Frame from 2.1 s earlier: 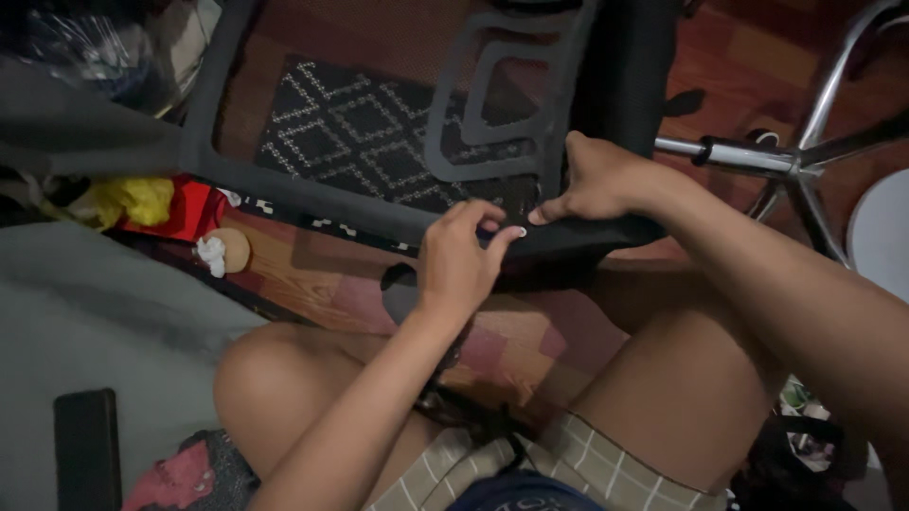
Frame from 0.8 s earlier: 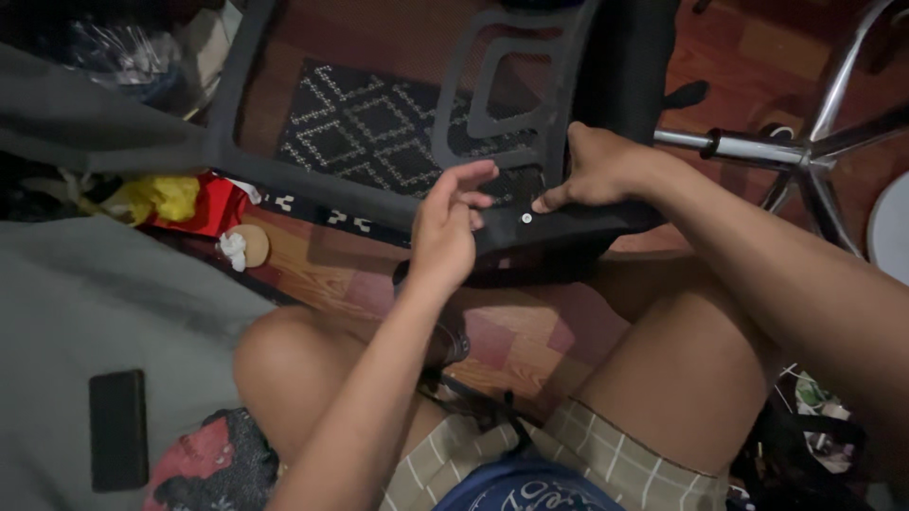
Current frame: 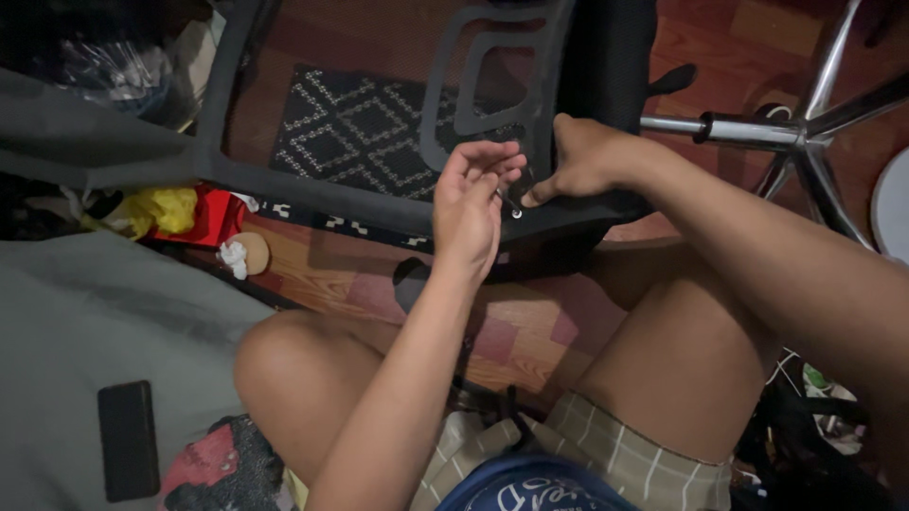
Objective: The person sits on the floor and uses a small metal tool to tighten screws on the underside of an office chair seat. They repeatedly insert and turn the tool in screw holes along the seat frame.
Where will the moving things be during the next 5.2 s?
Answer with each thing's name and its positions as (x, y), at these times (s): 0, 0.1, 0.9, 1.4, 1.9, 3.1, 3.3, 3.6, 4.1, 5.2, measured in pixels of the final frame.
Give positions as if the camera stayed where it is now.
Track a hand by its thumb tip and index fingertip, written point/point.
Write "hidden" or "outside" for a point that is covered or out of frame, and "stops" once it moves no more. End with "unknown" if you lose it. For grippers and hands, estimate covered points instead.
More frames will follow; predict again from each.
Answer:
small metal hex key: (507, 202) (509, 200) (509, 199) (518, 185) (532, 195) (538, 205) (531, 208) (525, 208) hidden hidden
left hand: (495, 174)/(500, 148) (497, 175)/(502, 149) (503, 184)/(532, 178) (533, 184)/(524, 171) (533, 198)/(516, 205) (539, 201)/(535, 196) (537, 209)/(520, 206) (525, 210)/(509, 208) (521, 215)/(542, 192) (517, 222)/(538, 187)

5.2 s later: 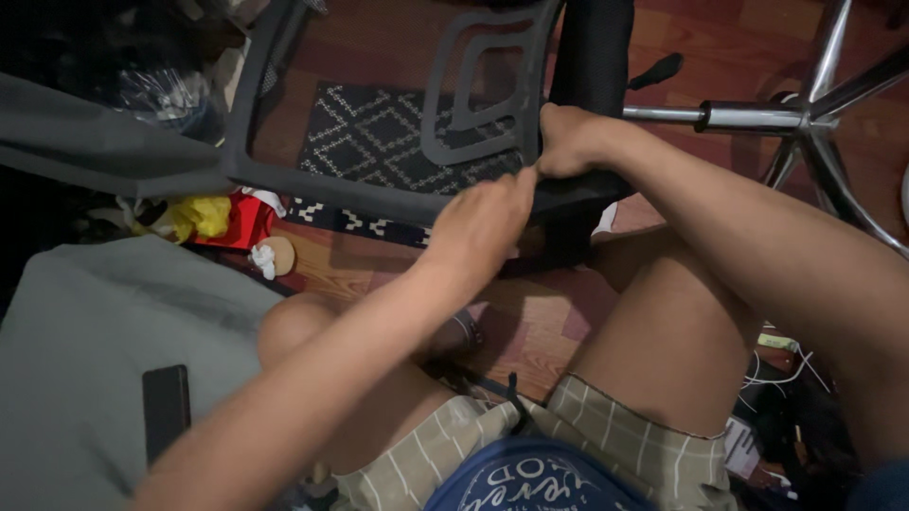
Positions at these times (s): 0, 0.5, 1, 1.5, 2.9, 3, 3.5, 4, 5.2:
small metal hex key: hidden hidden (492, 180) hidden hidden hidden (497, 202) hidden (514, 197)
left hand: (503, 204)/(520, 169) (491, 199)/(491, 196) (501, 176)/(489, 149) (493, 195)/(502, 189) (499, 218)/(496, 199) (502, 207)/(499, 202) (479, 225)/(479, 221) (496, 210)/(487, 151) (480, 222)/(476, 244)
right hand: (529, 179)/(544, 143) (522, 187)/(533, 141) (522, 190)/(542, 150) (529, 189)/(543, 153) (524, 191)/(529, 154) (522, 190)/(542, 153) (519, 192)/(541, 156) (523, 192)/(539, 152) (524, 186)/(549, 120)

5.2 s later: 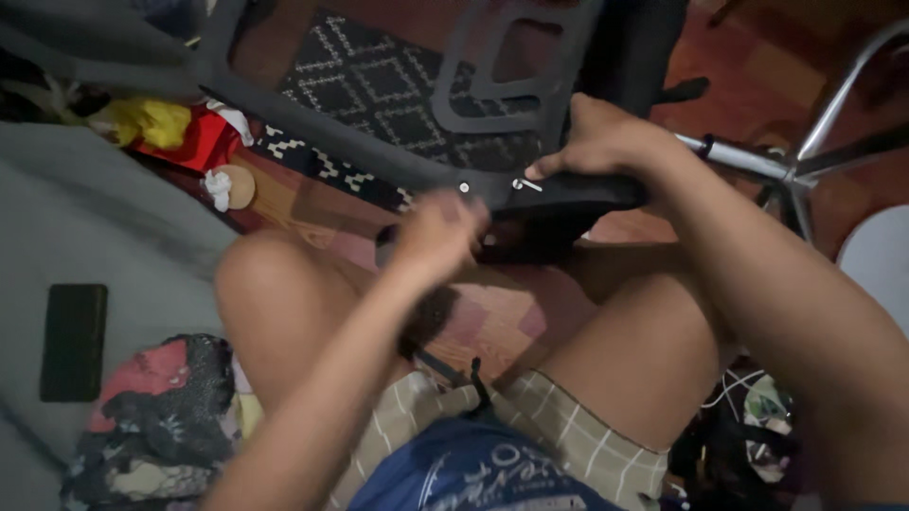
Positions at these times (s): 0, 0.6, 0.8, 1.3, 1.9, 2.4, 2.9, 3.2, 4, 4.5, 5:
small metal hex key: (528, 183) (528, 183) (528, 183) (528, 183) (528, 183) (528, 183) (528, 183) (536, 195) (526, 168) (519, 150) (529, 172)
left hand: (486, 203)/(472, 225) (529, 202)/(536, 193) (533, 201)/(538, 190) (538, 199)/(539, 185) (545, 196)/(548, 182) (549, 197)/(551, 183) (552, 201)/(548, 195) (555, 198)/(545, 197) (546, 192)/(548, 187) (540, 190)/(545, 173) (542, 190)/(543, 171)
right hand: (537, 179)/(573, 120) (532, 178)/(569, 126) (532, 176)/(570, 121) (532, 175)/(558, 121) (533, 175)/(560, 121) (537, 180)/(568, 124) (539, 169)/(491, 152) (528, 185)/(500, 184) (522, 217)/(501, 193) (497, 168)/(503, 143) (512, 165)/(540, 179)

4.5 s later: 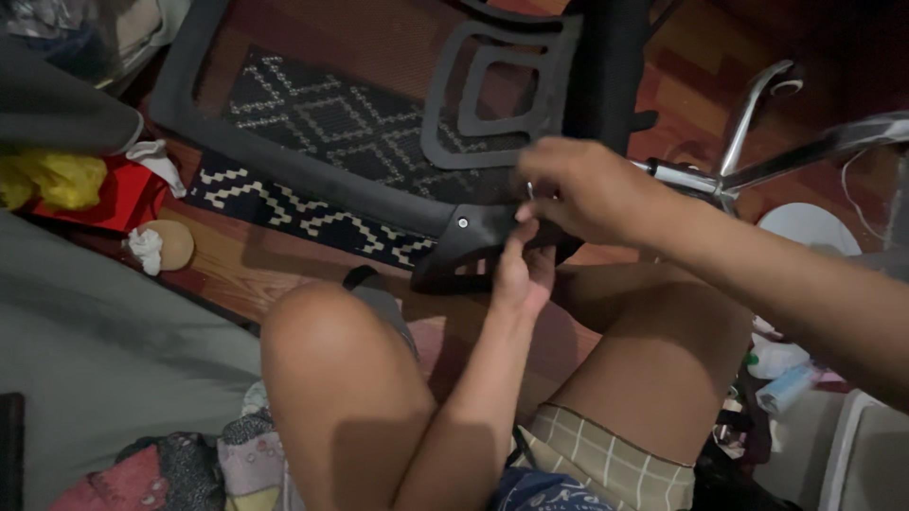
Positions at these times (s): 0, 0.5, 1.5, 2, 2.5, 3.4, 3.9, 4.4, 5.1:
small metal hex key: (530, 190) (528, 209) (526, 213) hidden hidden (523, 210) hidden hidden hidden
left hand: (529, 226)/(528, 208) (531, 225)/(528, 206) (524, 224)/(542, 224) (530, 225)/(536, 214) (532, 227)/(527, 211) (532, 226)/(531, 211) (533, 225)/(531, 219) (525, 222)/(527, 211) (530, 222)/(521, 215)
right hand: (527, 212)/(526, 186) (528, 206)/(550, 218) (511, 201)/(529, 208) (532, 223)/(520, 208) (518, 209)/(528, 208) (528, 204)/(540, 185) (609, 249)/(523, 213) (535, 238)/(517, 208) (520, 222)/(537, 209)

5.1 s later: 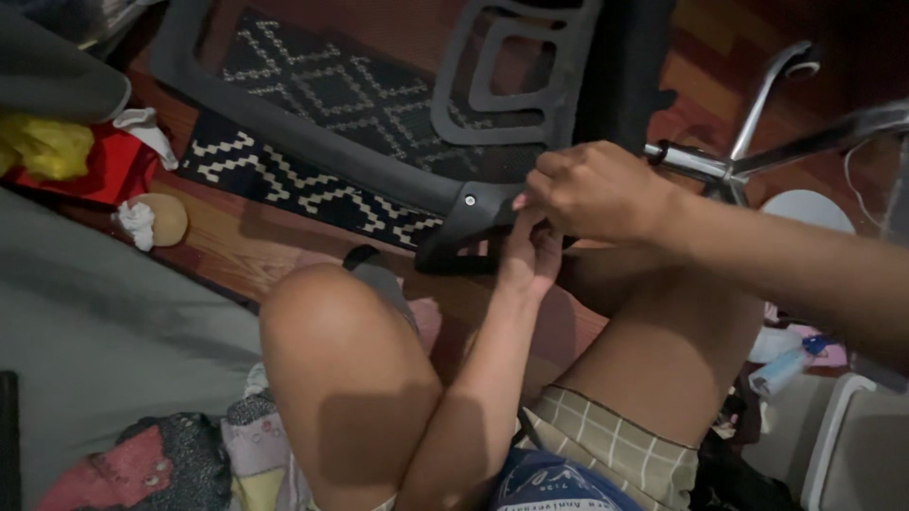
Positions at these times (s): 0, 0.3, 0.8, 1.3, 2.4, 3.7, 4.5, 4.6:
right hand: (532, 207)/(550, 193) (565, 206)/(546, 188) (527, 210)/(545, 187) (525, 176)/(546, 188) (563, 168)/(542, 167) (570, 181)/(530, 179) (567, 169)/(520, 167) (567, 170)/(528, 167)

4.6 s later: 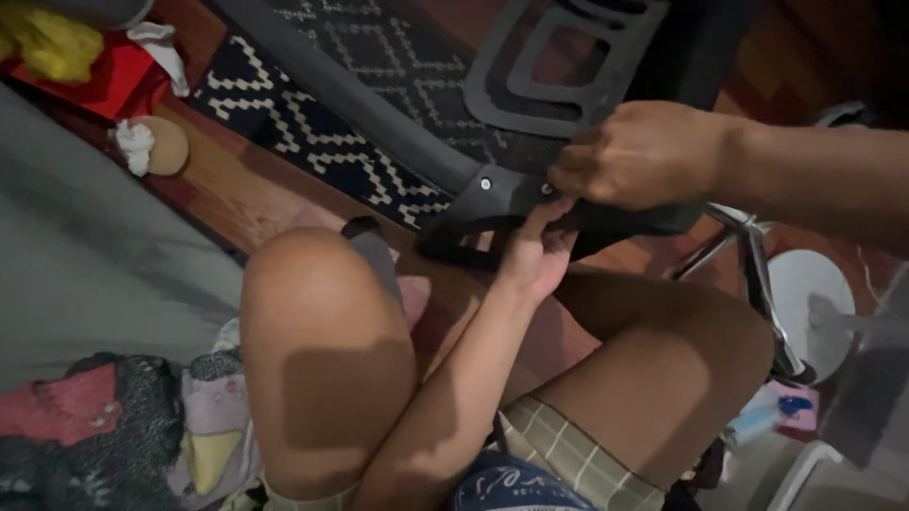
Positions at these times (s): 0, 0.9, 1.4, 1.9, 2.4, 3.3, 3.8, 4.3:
small metal hex key: hidden (562, 196) (567, 192) (556, 191) (539, 176) hidden hidden (546, 197)
right hand: (599, 180)/(559, 168) (576, 197)/(543, 189) (589, 186)/(560, 183) (565, 197)/(554, 187) (540, 178)/(537, 175) (550, 148)/(562, 190) (580, 201)/(571, 175) (554, 181)/(573, 202)

